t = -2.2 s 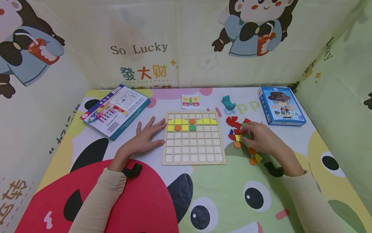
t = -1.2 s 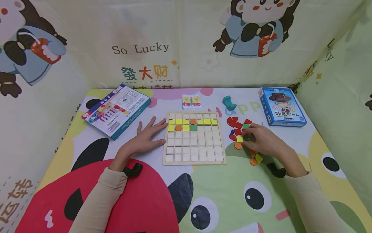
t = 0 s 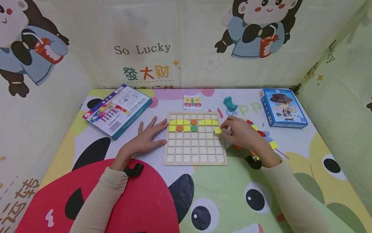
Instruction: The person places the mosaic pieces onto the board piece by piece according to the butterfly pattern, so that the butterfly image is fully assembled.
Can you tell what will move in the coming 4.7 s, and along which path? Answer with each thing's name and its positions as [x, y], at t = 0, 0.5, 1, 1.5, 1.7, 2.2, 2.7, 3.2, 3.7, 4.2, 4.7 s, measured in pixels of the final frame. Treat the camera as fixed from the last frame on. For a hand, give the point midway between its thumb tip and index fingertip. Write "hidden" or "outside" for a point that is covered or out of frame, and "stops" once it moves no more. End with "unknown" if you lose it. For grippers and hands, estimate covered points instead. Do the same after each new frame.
yellow square tile: [218, 130] [206, 128] [201, 128] stops
orange round tile: [238, 148] [238, 148] [238, 148] [238, 148] [238, 148] [238, 148] [238, 148] [239, 146] [238, 146] [220, 133] [209, 128]
right hand: [221, 134] [208, 131] [203, 131] [202, 131] [203, 131] [216, 131] [236, 145] [240, 151] [239, 149] [221, 136] [209, 131]

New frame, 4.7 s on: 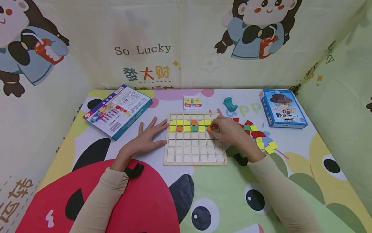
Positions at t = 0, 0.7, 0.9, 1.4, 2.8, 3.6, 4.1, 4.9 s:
yellow square tile: [273, 146] [273, 146] [273, 146] hidden [273, 145] [251, 133] [225, 129] [216, 128]
right hand: [210, 131] [209, 131] [215, 132] [244, 141] [276, 149] [254, 139] [227, 132] [217, 131]

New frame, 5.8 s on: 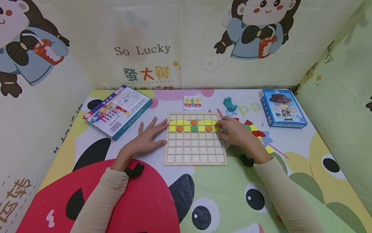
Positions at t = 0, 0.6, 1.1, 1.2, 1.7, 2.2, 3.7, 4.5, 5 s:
yellow quarter-circle tile: [259, 159] [259, 159] [259, 159] [259, 159] [260, 159] [259, 158] [186, 136] [172, 135] [172, 134]
right hand: [216, 132] [226, 132] [249, 144] [253, 148] [260, 164] [261, 163] [187, 139] [173, 138] [172, 138]

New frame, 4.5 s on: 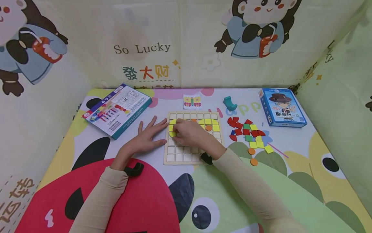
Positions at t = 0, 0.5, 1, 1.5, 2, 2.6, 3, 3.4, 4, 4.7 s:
yellow square tile: [269, 149] [269, 149] [269, 149] [269, 149] [269, 149] [268, 149] [269, 147] [251, 141] [213, 138] [184, 133]
right hand: [173, 137] [172, 137] [184, 137] [231, 143] [268, 149] [270, 153] [271, 151] [253, 147] [212, 142] [183, 136]

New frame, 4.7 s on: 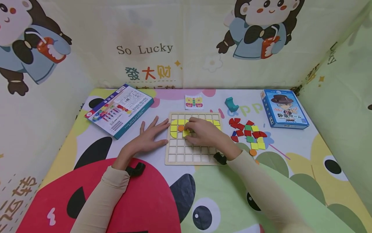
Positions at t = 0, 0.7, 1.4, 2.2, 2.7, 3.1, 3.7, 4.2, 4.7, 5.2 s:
yellow square tile: [262, 146] [262, 146] [262, 146] [262, 146] [262, 146] [261, 146] [261, 146] [244, 141] [217, 136] [196, 135]
right hand: [184, 136] [179, 136] [189, 137] [249, 143] [258, 149] [259, 150] [258, 151] [248, 146] [220, 140] [198, 138]

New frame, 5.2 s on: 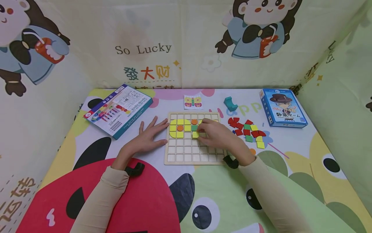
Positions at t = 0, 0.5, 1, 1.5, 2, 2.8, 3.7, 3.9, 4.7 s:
yellow square tile: [195, 135] [187, 134] stops
green square tile: [249, 138] [249, 138] [249, 138] [249, 138] [249, 138] [249, 138] [249, 139] [245, 137] [206, 135]
right hand: [197, 138] [189, 137] [189, 137] [191, 138] [222, 137] [253, 143] [252, 143] [248, 142] [209, 139]

